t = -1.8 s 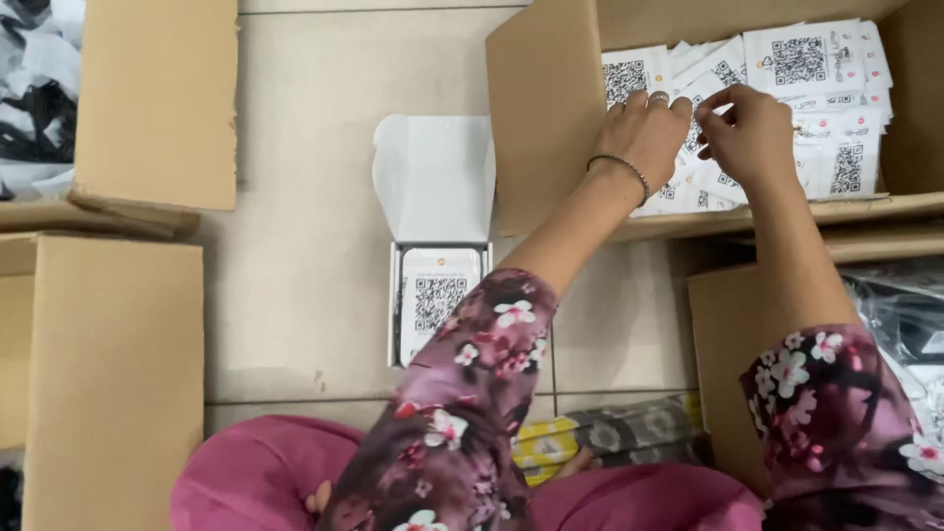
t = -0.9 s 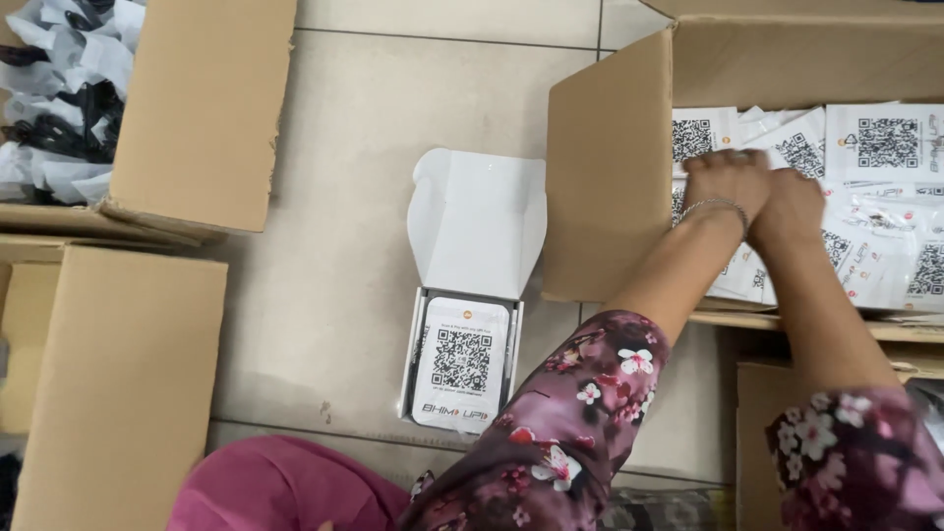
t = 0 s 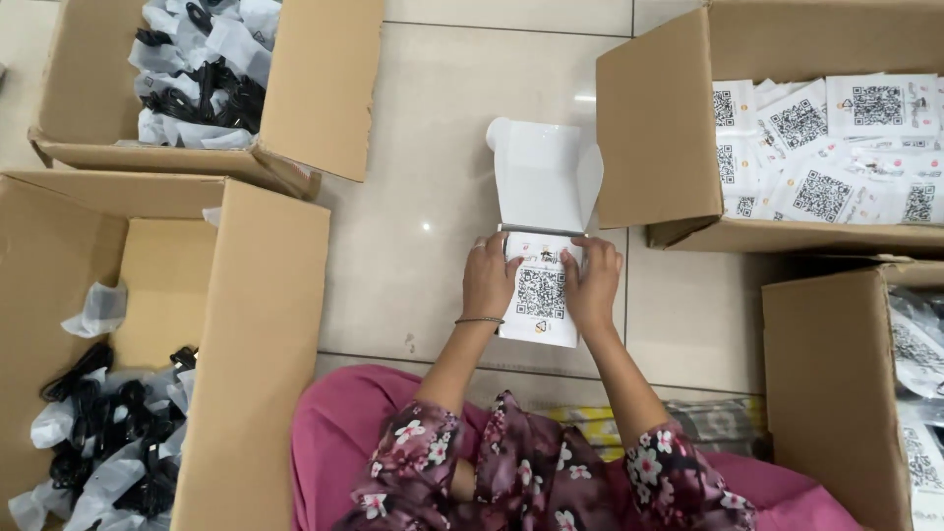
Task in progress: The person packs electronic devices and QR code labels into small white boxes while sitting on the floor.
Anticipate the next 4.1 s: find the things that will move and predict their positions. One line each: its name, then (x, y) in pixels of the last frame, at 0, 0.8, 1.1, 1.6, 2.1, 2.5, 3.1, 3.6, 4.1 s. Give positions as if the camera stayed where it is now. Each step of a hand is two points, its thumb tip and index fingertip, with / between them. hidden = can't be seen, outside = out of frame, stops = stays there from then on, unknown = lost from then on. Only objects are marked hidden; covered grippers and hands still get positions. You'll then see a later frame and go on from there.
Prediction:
white product box (first): (541, 265) (514, 275) (518, 265) (517, 291) (514, 298) (520, 305) (535, 281) (535, 288) (534, 300)
QR code label packet (first): (540, 291) (517, 297) (517, 295) (517, 295) hidden hidden hidden hidden hidden
left hand: (520, 262)/(500, 234) (481, 249)/(457, 227) (453, 155)/(481, 161) (494, 276)/(487, 227) (489, 326)/(495, 273) (475, 327)/(491, 275) (515, 290)/(498, 236) (492, 265)/(485, 227) (489, 287)/(490, 240)
right hand: (565, 255)/(576, 241) (545, 241)/(569, 231) (618, 174)/(579, 170) (567, 294)/(567, 237) (557, 346)/(551, 296) (547, 341)/(547, 310) (588, 291)/(596, 253) (595, 281)/(589, 239) (604, 291)/(594, 236)

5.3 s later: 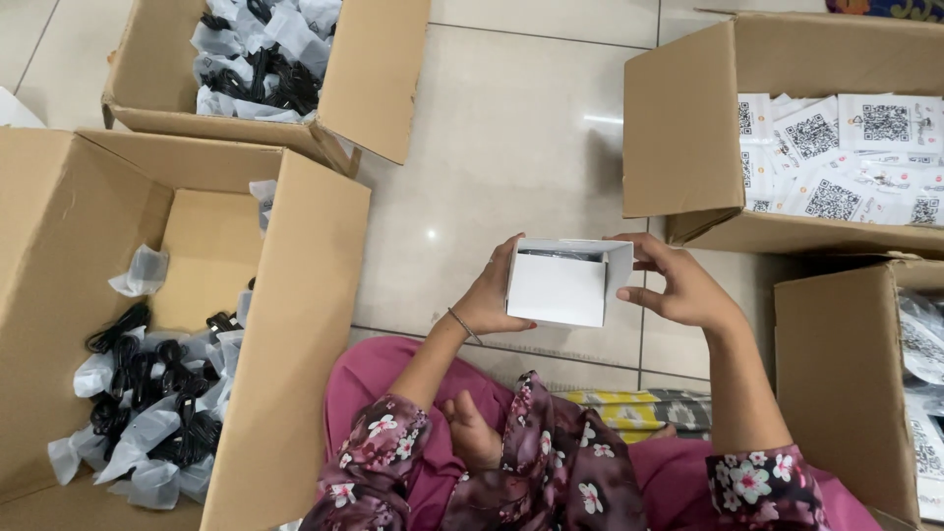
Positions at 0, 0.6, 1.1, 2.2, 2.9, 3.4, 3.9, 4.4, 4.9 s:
white product box (first): (561, 283) (560, 280) (559, 281) (558, 285) (554, 296) (552, 305) (564, 306) (558, 306) (744, 351)
left hand: (535, 324)/(521, 232) (541, 328)/(517, 238) (541, 330)/(518, 238) (541, 330)/(515, 253) (541, 313)/(515, 281) (601, 358)/(598, 340) (527, 338)/(547, 266) (540, 347)/(515, 254) (688, 413)/(719, 311)
right hand: (616, 290)/(611, 239) (618, 290)/(612, 231) (614, 297)/(608, 235) (595, 316)/(599, 277) (597, 307)/(607, 292) (522, 279)/(523, 266) (568, 356)/(588, 293) (565, 354)/(583, 304) (755, 431)/(804, 390)

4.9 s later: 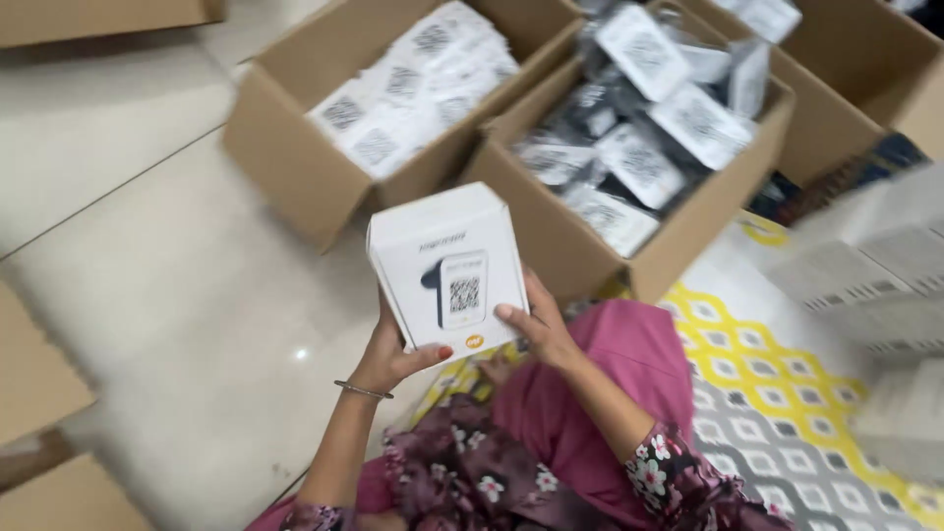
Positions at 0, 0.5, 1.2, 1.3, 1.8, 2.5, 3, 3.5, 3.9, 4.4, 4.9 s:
white product box (first): (448, 276) outside outside outside outside hidden hidden hidden hidden hidden hidden
white product box (second): hidden hidden hidden hidden hidden hidden outside outside outside (361, 340) (379, 321)
left hand: (449, 353)/(414, 265) outside outside outside (942, 252)/outside (528, 192)/(517, 142) outside outside outside (377, 406)/(316, 340) (396, 386)/(345, 326)
right hand: (501, 315)/(507, 258) outside outside outside outside (616, 164)/(615, 132) outside outside outside (394, 334)/(400, 304) (423, 303)/(428, 299)

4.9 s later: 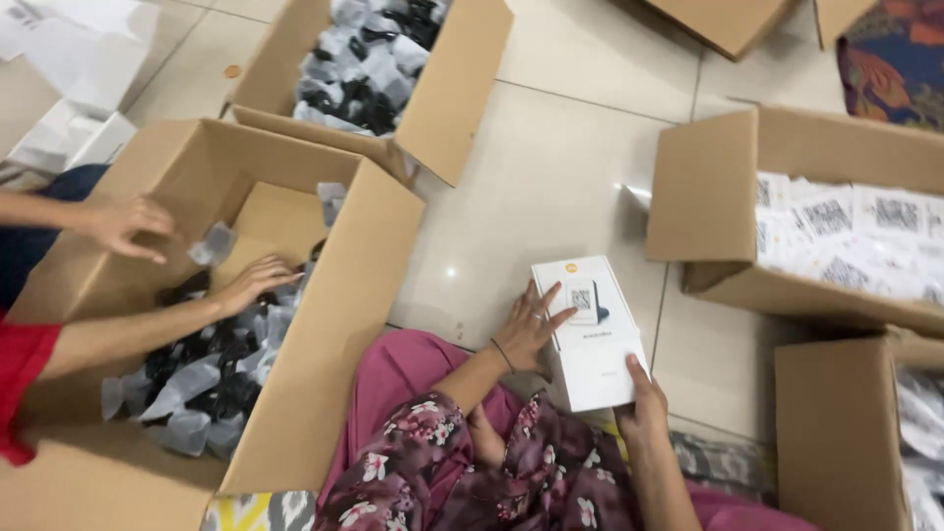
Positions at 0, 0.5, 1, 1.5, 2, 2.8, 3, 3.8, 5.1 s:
white product box (second): (590, 332) (600, 310) (589, 319) (588, 317) (584, 298) (572, 296) stops
QR speaker device in clear plastic bag: (941, 436) (941, 436) (941, 436) (941, 436) (941, 436) outside (897, 440) (657, 433) (579, 311)
left hand: (547, 378)/(576, 309) (548, 323)/(561, 289) (542, 313)/(551, 314) (597, 315)/(619, 249) (668, 344)/(691, 295) (932, 450)/(894, 384) (875, 431)/(867, 388) (653, 383)/(652, 363) (571, 304)/(561, 292)
right hand: (632, 360)/(631, 362) (643, 367)/(633, 359) (562, 387)/(586, 320) (560, 391)/(579, 334) (777, 447)/(799, 403) outside (897, 494)/(920, 461) (689, 392)/(699, 370) (618, 307)/(619, 310)

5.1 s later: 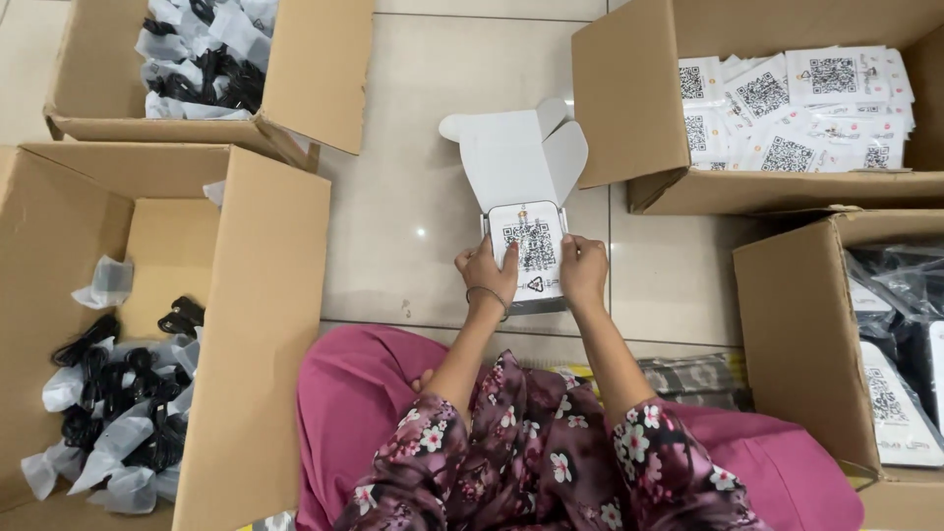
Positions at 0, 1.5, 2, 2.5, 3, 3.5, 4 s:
white product box (second): (525, 243) (525, 243) (525, 243) (525, 243) (525, 243) (525, 243) (502, 246)
QR code label packet (second): hidden hidden hidden (792, 51) (679, 109) (480, 259) (461, 257)
left hand: (517, 248)/(505, 237) (746, 94)/(753, 61) (711, 134)/(703, 126) (781, 56)/(749, 70) (608, 162)/(572, 109) (496, 249)/(470, 211) (487, 252)/(470, 211)
right hand: (566, 239)/(569, 241) (736, 132)/(740, 125) (731, 114)/(740, 104) (854, 58)/(833, 75) (657, 169)/(676, 140) (540, 265)/(548, 221) (532, 293)/(537, 232)

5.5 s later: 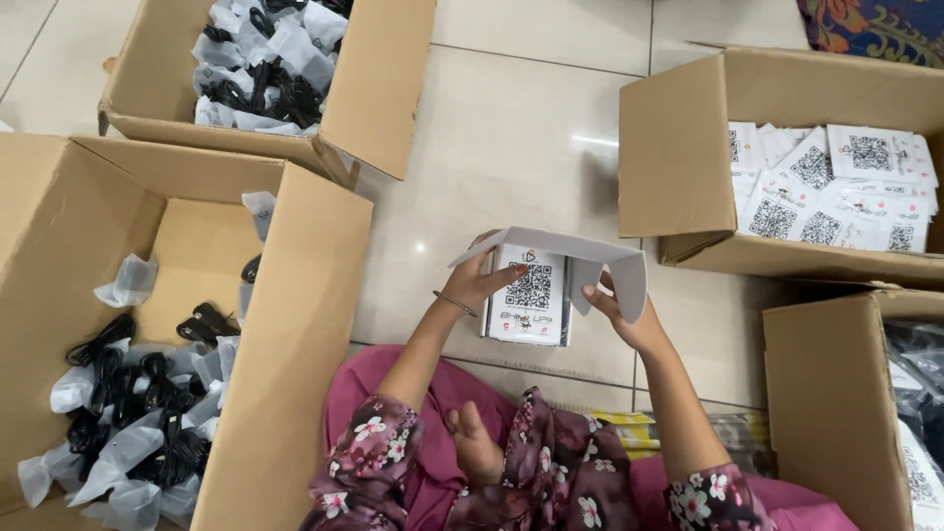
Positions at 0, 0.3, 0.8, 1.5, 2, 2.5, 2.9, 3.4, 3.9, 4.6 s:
white product box (second): (534, 288) (530, 286) (538, 285) (541, 269) (539, 279) (534, 290) (542, 289) (540, 282) (539, 285) (539, 298)
left hand: (521, 271)/(512, 240) (508, 320)/(511, 260) (515, 320)/(514, 273) (500, 213)/(514, 208) (500, 254)/(503, 218) (474, 309)/(495, 274) (504, 298)/(501, 259) (502, 237)/(511, 225) (505, 254)/(509, 234) (524, 308)/(508, 272)
right hand: (586, 288)/(600, 259) (561, 321)/(574, 279) (566, 308)/(568, 286) (622, 243)/(607, 222) (605, 283)/(602, 244) (567, 336)/(569, 291) (572, 330)/(590, 255) (615, 251)/(602, 262) (598, 272)/(592, 260) (568, 325)/(579, 292)

